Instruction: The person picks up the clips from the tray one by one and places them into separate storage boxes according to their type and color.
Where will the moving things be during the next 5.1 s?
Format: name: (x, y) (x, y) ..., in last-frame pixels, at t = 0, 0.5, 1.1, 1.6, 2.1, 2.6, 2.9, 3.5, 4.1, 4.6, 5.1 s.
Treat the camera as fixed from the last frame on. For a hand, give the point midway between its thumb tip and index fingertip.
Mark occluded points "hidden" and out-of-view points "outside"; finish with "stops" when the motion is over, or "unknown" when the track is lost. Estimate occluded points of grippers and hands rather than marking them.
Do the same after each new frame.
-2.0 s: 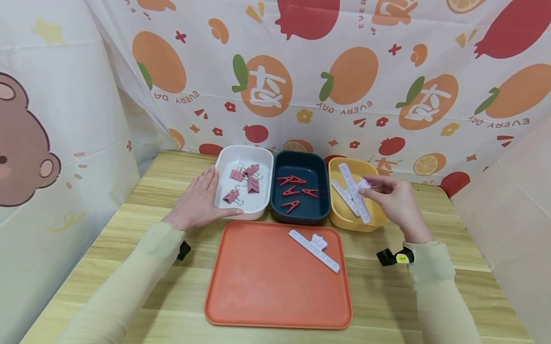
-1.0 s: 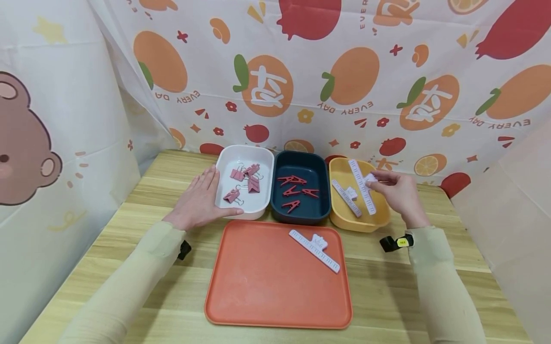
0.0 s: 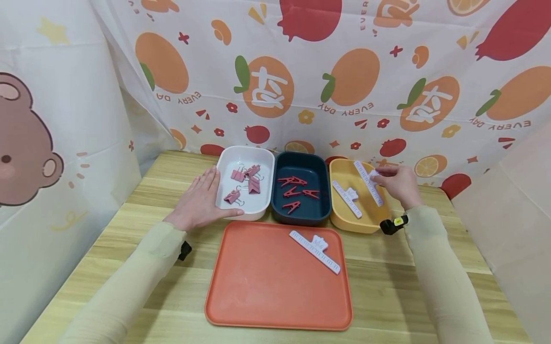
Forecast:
long white plastic bag clip: (369, 183) (368, 183) (365, 184) (364, 185) (358, 194) stops
right hand: (361, 173) (359, 174) (356, 176) (355, 177) (359, 173) (356, 170) (355, 169) (355, 169) (351, 167) stops

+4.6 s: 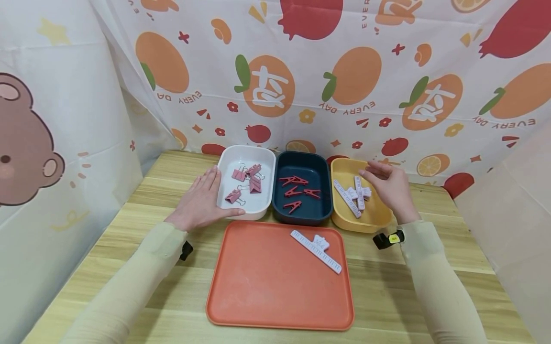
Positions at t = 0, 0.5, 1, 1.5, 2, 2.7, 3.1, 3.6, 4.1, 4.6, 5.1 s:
right hand: (351, 166) (349, 167) (347, 169) (344, 173) (341, 177) (339, 181) (336, 183) (335, 184) (332, 188) (329, 194) (324, 202)

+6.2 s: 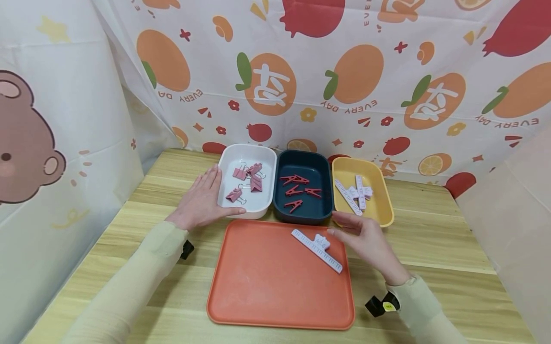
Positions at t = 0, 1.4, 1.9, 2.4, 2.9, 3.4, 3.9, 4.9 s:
long white plastic bag clip: (318, 249) (318, 249) (318, 250) (318, 251) (317, 252) (314, 253) (314, 256) (315, 262)
right hand: (316, 222) (310, 235) (305, 241) (303, 244) (303, 246) (300, 249) (299, 250) (298, 255)

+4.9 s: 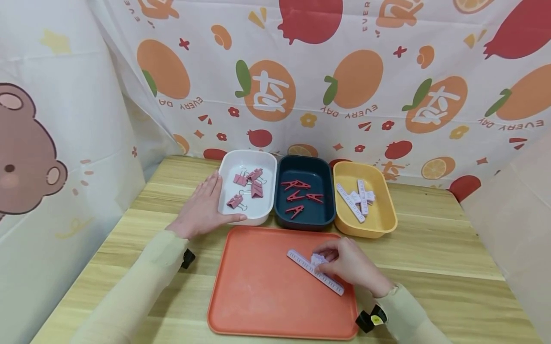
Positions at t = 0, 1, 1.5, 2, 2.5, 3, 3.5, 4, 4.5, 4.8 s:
long white plastic bag clip: (316, 269) (314, 265) (318, 261) (323, 255) (333, 244) (343, 235) (349, 229) (355, 227) (362, 218) (369, 213)
right hand: (299, 262) (298, 258) (303, 252) (309, 246) (322, 236) (333, 228) (341, 221) (347, 217) (355, 210) (361, 204)

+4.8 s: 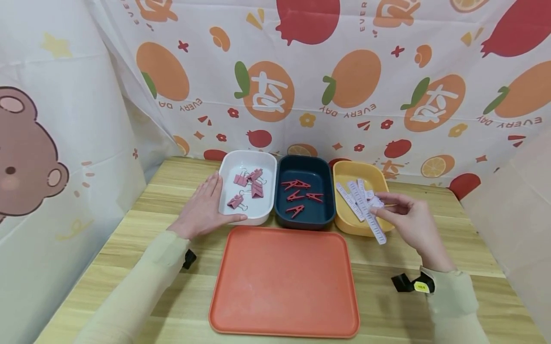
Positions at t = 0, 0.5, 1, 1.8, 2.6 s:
long white plastic bag clip: (368, 211) (376, 199) (381, 190) (383, 177) (366, 183)
right hand: (360, 202) (370, 189) (376, 179) (377, 167) (359, 174)

